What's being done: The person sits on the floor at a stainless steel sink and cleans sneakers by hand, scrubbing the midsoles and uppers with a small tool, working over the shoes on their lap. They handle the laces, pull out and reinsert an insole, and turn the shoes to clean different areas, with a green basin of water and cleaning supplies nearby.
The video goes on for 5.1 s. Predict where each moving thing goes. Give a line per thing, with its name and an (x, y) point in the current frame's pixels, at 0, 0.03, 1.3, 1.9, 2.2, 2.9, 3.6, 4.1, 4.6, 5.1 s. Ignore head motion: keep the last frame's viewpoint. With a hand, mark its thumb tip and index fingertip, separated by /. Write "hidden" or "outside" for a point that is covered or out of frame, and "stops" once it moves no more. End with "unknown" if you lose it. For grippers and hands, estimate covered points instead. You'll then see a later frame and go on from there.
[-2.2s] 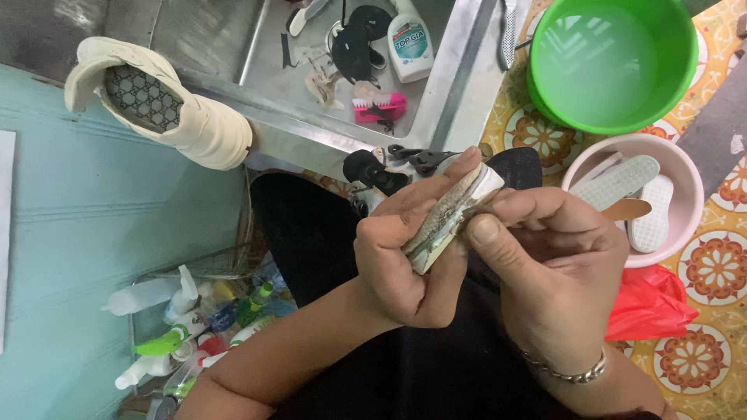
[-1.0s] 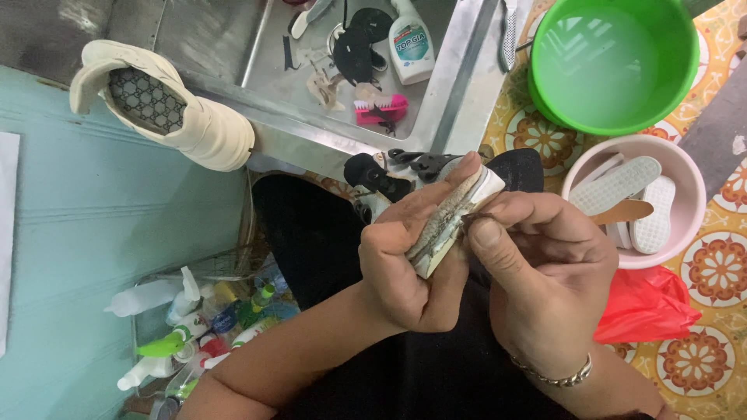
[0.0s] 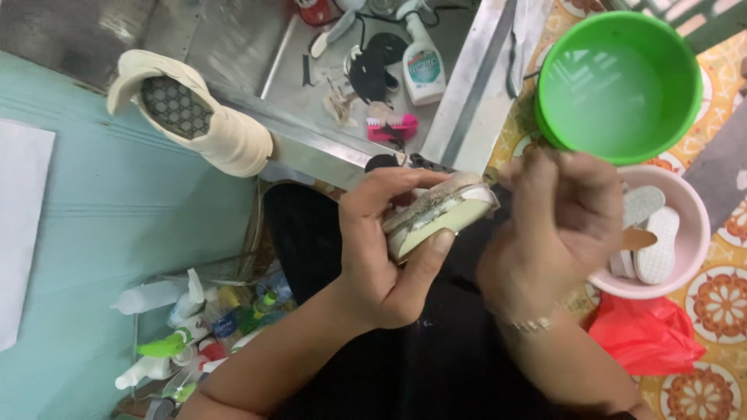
black and white sneaker: (432, 210) (431, 209) (414, 216) (398, 209) (397, 203) (410, 201) (454, 176) (454, 167) stops
small razor blade: (495, 175) (494, 174) (456, 125) (468, 121) (462, 122) (485, 122) (474, 183) (454, 185) (461, 190) (452, 188)
left hand: (442, 233)/(409, 176) (441, 231)/(409, 177) (375, 202)/(372, 198) (374, 227)/(381, 206) (360, 214)/(392, 179) (392, 201)/(387, 181) (458, 184)/(432, 172) (445, 185)/(420, 177) (450, 188)/(428, 183) (451, 186)/(423, 186)
right hand: (538, 163)/(557, 168) (525, 152)/(543, 158) (457, 134)/(480, 140) (468, 129)/(490, 133) (465, 130)/(485, 136) (485, 125)/(505, 136) (493, 192)/(505, 184) (464, 193)/(486, 183) (474, 191)/(491, 191) (461, 194)/(483, 185)

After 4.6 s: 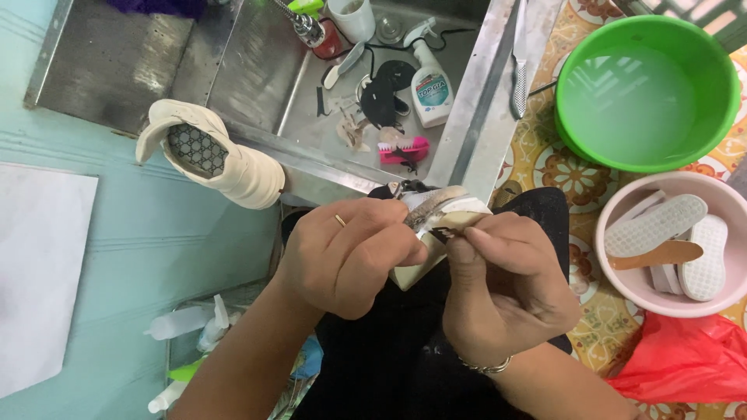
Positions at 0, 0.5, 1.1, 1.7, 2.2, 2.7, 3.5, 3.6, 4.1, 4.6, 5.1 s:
black and white sneaker: (430, 216) (431, 215) (430, 215) (427, 224) (407, 228) (409, 235) (420, 223) (425, 221) (432, 215) (433, 218) (428, 221)
small razor blade: (444, 233) (434, 233) (438, 239) (483, 158) (450, 158) (442, 171) (478, 205) (469, 209) (436, 207) (440, 209) (455, 216)
left hand: (428, 236)/(402, 234) (429, 234)/(398, 237) (427, 243)/(392, 241) (419, 231)/(402, 228) (366, 251)/(391, 223) (361, 238)/(365, 234) (412, 206)/(392, 196) (423, 212)/(399, 199) (428, 209)/(403, 201) (425, 220)/(405, 206) (413, 202)/(405, 197)
right hand: (459, 234)/(472, 236) (445, 238)/(461, 230) (448, 244)/(468, 240) (487, 166)/(508, 159) (457, 166)/(469, 174) (451, 177)/(462, 181) (494, 210)/(497, 205) (481, 218)/(491, 208) (443, 216)/(462, 209) (447, 218)/(464, 215) (465, 222)/(475, 226)

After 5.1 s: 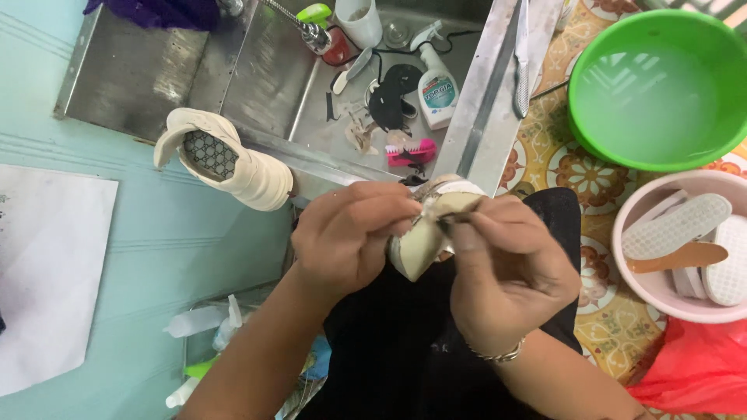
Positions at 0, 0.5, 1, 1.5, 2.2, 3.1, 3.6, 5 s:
black and white sneaker: (425, 224) (422, 227) (425, 238) (422, 233) (408, 244) (429, 255) (401, 267) (333, 315)
small razor blade: (453, 219) (503, 158) (497, 194) (486, 204) (476, 224) (511, 258) (533, 246) hidden
left hand: (411, 205)/(403, 200) (377, 186)/(335, 122) (388, 253)/(388, 234) (386, 250)/(386, 227) (371, 244)/(375, 245) (460, 306)/(432, 265) (412, 294)/(396, 258) (293, 264)/(328, 208)
right hand: (463, 225)/(472, 229) (509, 170)/(553, 157) (505, 203)/(553, 210) (490, 211)/(538, 226) (476, 227)/(523, 245) (520, 270)/(564, 258) (548, 251)/(574, 238) (480, 189)/(489, 169)

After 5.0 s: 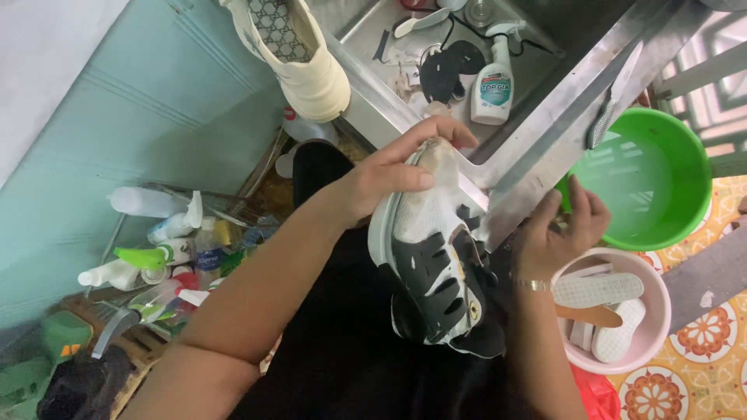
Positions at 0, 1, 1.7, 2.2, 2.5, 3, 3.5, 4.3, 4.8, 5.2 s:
black and white sneaker: (434, 251) (469, 278) (494, 276) (485, 283) (464, 279) (445, 251) (440, 245) (433, 254) stops
left hand: (426, 182)/(471, 142) (513, 215)/(550, 149) (503, 229)/(519, 184) (497, 266)/(503, 200) (474, 254)/(471, 200) (430, 223)/(417, 177) (422, 223)/(431, 195) (415, 215)/(436, 227) (436, 222)/(440, 222) (433, 221)/(433, 217)
right hand: (553, 194)/(573, 180) (454, 248)/(508, 159) (508, 227)/(606, 166) (527, 219)/(532, 215) (493, 216)/(498, 199) (466, 192)/(449, 179) (457, 186)/(445, 176) (446, 197)/(438, 171) (440, 183)/(448, 180) (434, 196)/(441, 183)

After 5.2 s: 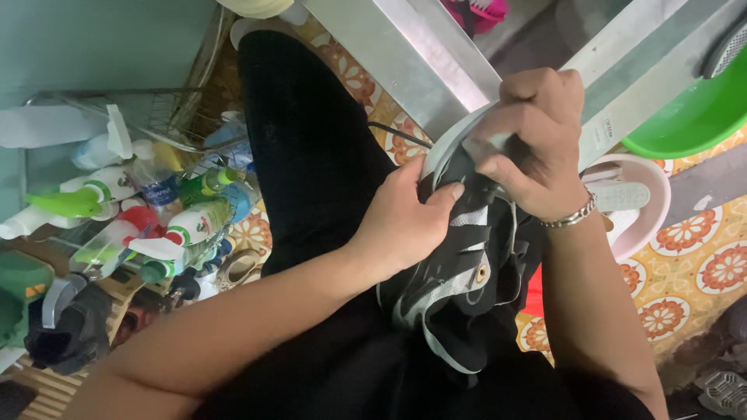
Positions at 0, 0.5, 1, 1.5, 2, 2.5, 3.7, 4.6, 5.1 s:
black and white sneaker: (461, 239) (456, 237) (447, 245) (454, 234) (449, 244) (473, 245) (472, 230) (487, 214) (521, 198)
left hand: (458, 186)/(455, 174) (458, 188)/(459, 177) (454, 193)/(455, 186) (434, 219)/(440, 184) (419, 202)/(429, 197) (458, 234)/(444, 184) (537, 135)/(547, 134) (513, 137)/(504, 117) (533, 139)/(543, 98)
right hand: (471, 164)/(480, 133) (465, 183)/(452, 162) (445, 222)/(439, 176) (467, 190)/(441, 165) (431, 214)/(427, 175) (476, 229)/(476, 189) (461, 236)/(495, 200) (532, 166)/(516, 167) (591, 191)/(538, 154)

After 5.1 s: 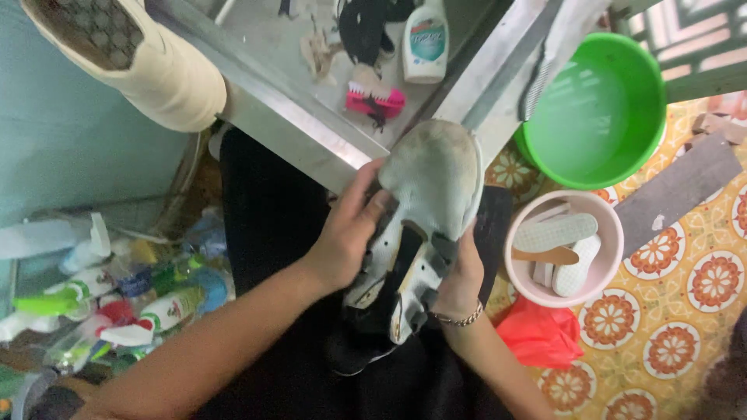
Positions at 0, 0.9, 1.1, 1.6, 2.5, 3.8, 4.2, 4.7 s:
black and white sneaker: (411, 239) (412, 296) (415, 250) (398, 304) (397, 309) (382, 213) (378, 208) (384, 235)
left hand: (386, 193)/(396, 163) (479, 299)/(431, 183) (461, 324)/(396, 233) (435, 295)/(417, 287) (425, 301)/(395, 297) (389, 224)/(365, 148) (345, 192)/(359, 159) (396, 228)/(382, 203)
right hand: (470, 223)/(430, 201) (449, 283)/(425, 224) (441, 272)/(426, 238) (431, 286)/(430, 234) (430, 296)/(430, 237) unknown

